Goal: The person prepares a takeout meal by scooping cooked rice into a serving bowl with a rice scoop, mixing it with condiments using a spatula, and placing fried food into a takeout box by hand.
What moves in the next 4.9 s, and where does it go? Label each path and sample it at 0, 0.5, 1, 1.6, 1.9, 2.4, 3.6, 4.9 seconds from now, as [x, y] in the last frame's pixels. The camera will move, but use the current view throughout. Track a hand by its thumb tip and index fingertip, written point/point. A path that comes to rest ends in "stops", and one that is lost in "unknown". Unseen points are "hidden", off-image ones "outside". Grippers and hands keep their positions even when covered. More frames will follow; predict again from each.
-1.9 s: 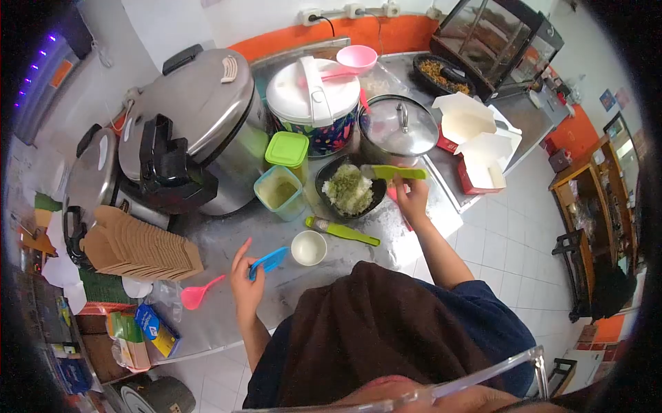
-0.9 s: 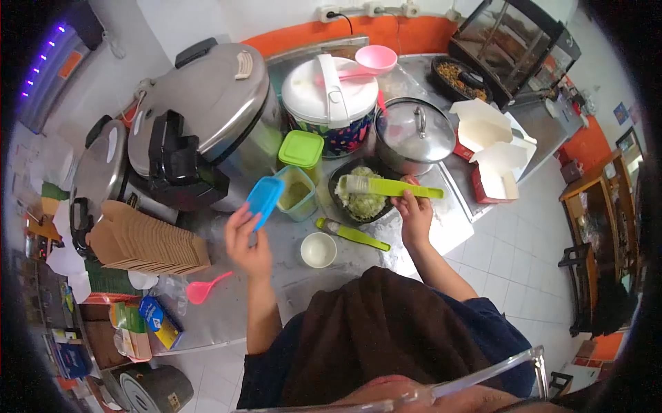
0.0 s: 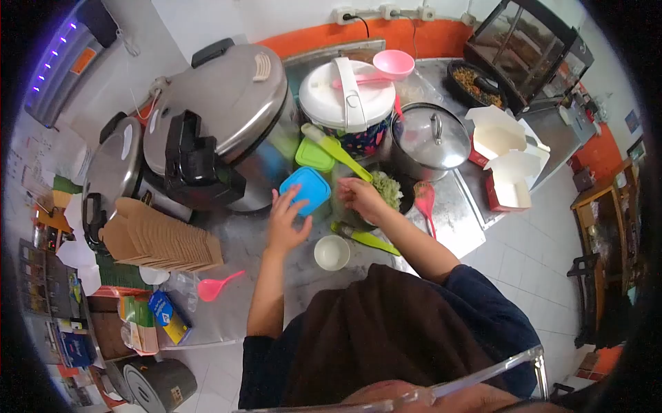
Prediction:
pink rice scoop: [425, 204] [426, 205] [431, 200] [442, 229] [436, 241] [432, 228] [431, 227] [436, 237]
black bowl of rice: [383, 193] [383, 193] [387, 203] [433, 221] [430, 218] [434, 224] [437, 227] [436, 233]
left hand: [307, 219]/[305, 205] [330, 270]/[320, 259] [368, 219]/[355, 207] [413, 242]/[393, 217] [407, 240]/[390, 216] [413, 244]/[397, 223] [415, 249]/[409, 238] [416, 256]/[411, 243]
right hand: [350, 179]/[344, 181] [437, 223]/[444, 220] [447, 217]/[448, 215] [449, 240]/[450, 239] [449, 244]/[447, 245] [445, 240]/[444, 236] [440, 239]/[440, 238] [451, 245]/[450, 242]

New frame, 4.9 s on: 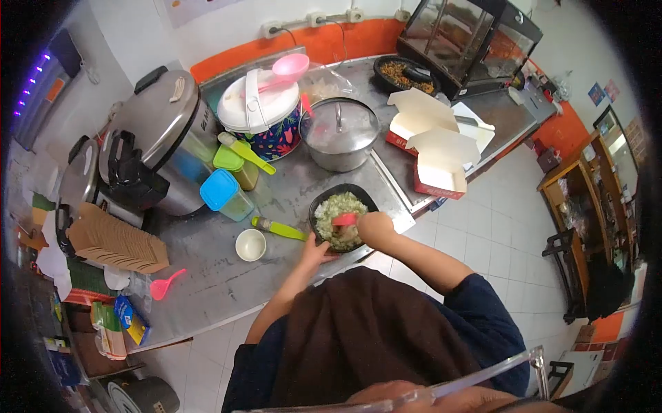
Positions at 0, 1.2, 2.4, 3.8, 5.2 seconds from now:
pink rice scoop: [344, 221] [356, 205] [348, 218] [362, 217] [365, 209]
right hand: [362, 227]/[362, 225] [370, 215]/[371, 216] [363, 232]/[363, 232] [381, 206]/[382, 206] [386, 222]/[382, 223]

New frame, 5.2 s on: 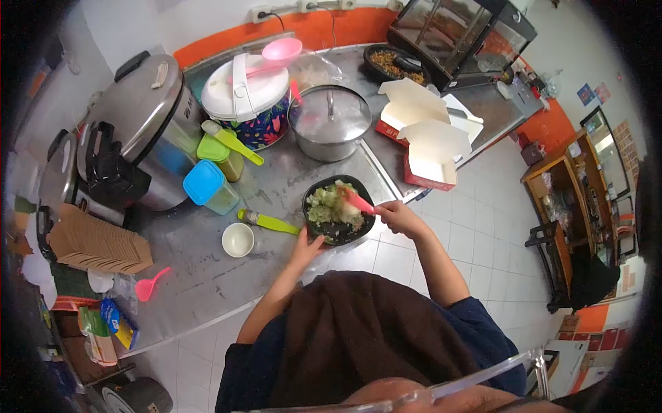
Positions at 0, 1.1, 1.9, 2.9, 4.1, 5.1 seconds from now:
pink rice scoop: [358, 201] [364, 221] [345, 217] [334, 238] [361, 231] [343, 203]
left hand: [322, 237]/[313, 222] [317, 224]/[312, 219] [326, 243]/[321, 236] [346, 253]/[349, 246] [317, 234]/[309, 223] [317, 234]/[300, 219]
right hand: [380, 214]/[375, 215] [376, 211]/[377, 212] [360, 225]/[359, 236] [349, 245]/[353, 245] [371, 224]/[379, 221] [354, 217]/[356, 219]

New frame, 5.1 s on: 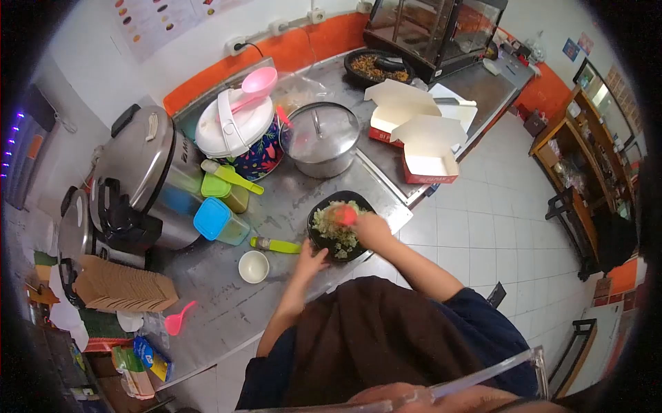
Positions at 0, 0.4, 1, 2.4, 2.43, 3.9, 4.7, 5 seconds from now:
pink rice scoop: [345, 216] [349, 227] [352, 196] [352, 211] [356, 213] [333, 219] [359, 210] [361, 216]
left hand: [327, 250]/[310, 238] [327, 250]/[309, 237] [326, 250]/[311, 231] [328, 249]/[319, 236] [328, 249]/[319, 236] [330, 248]/[324, 237] stops
right hand: [358, 228]/[360, 229] [369, 232]/[373, 233] [360, 209]/[366, 211] [368, 221]/[368, 219] [369, 224]/[371, 223] [356, 220]/[358, 219] [375, 225]/[375, 222] [374, 245]/[380, 243]

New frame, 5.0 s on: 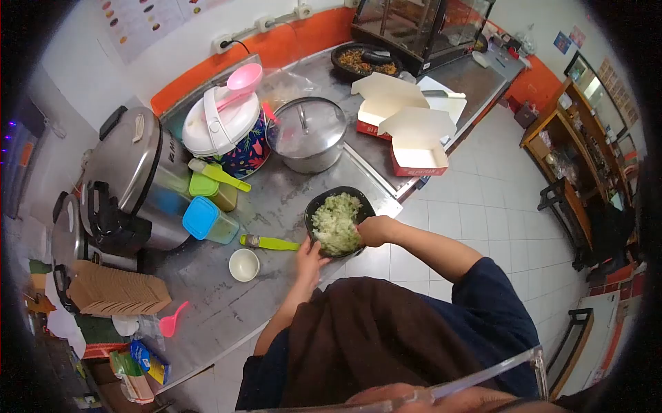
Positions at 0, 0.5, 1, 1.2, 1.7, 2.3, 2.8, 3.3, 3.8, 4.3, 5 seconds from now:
pink rice scoop: [349, 210] [351, 220] [342, 225] [342, 215] [355, 195] [354, 204] [334, 232] [326, 224] [331, 229] [330, 234] [341, 234]
red and white takeout box: [418, 146] [418, 146] [418, 146] [418, 146] [418, 146] [418, 146] [418, 146] [418, 146] [418, 146] [418, 146] [422, 159]
right hand: [364, 239]/[369, 237] [369, 221]/[374, 232] [354, 238]/[356, 239] [357, 220]/[358, 221] [362, 213]/[365, 211] [373, 219]/[375, 217] [356, 242]/[346, 233] [346, 234]/[347, 230] [348, 231]/[350, 231] [351, 235]/[346, 227] [411, 189]/[412, 177]

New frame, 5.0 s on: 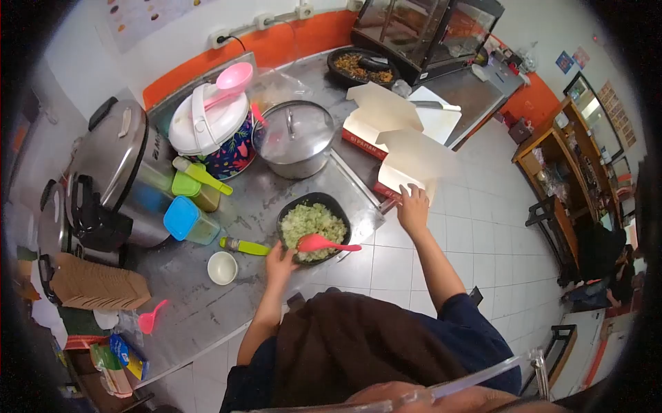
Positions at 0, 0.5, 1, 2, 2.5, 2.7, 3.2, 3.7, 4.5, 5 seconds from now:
pink rice scoop: [322, 244] [322, 244] [307, 243] [311, 243] [320, 223] [310, 236] [315, 248] [327, 243] [331, 221] [328, 230]
small white bowl: [222, 267] [222, 267] [222, 267] [222, 267] [222, 267] [222, 267] [222, 267] [222, 267] [283, 241] [308, 236]
red and white takeout box: [410, 173] [375, 146] stops
left hand: [292, 250]/[283, 239] [286, 253]/[276, 245] [292, 256]/[279, 248] [292, 255]/[286, 251] [267, 273]/[240, 267] [308, 276]/[274, 255] [319, 266]/[279, 247] [314, 270]/[271, 249] [293, 257]/[265, 228] [317, 251]/[296, 214]
right hand: [396, 202]/[398, 190] [361, 174]/[360, 165] [330, 247]/[324, 241] [330, 249]/[330, 243] [343, 225]/[339, 221] [338, 236]/[325, 228] [341, 257]/[332, 247] [338, 244]/[332, 245] [344, 229]/[339, 228] [348, 239]/[345, 234]

